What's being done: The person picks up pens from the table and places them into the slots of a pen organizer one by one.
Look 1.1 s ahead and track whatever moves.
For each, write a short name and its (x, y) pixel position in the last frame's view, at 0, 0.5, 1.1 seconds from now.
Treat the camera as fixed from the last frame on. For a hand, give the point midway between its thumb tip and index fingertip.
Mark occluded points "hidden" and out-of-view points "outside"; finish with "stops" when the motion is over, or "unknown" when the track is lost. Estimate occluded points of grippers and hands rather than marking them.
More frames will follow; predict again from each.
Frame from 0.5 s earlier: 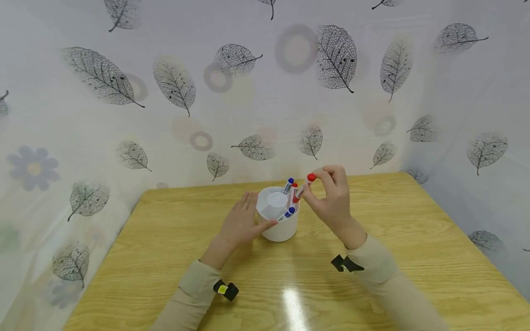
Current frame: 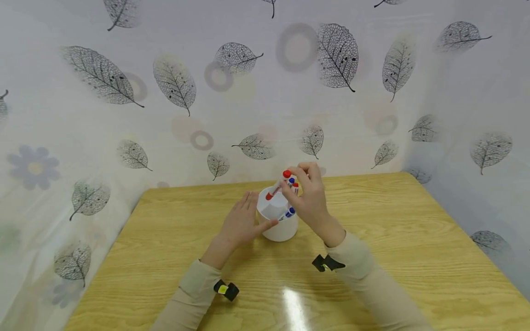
red-capped marker: (277, 186) (273, 190) (261, 208)

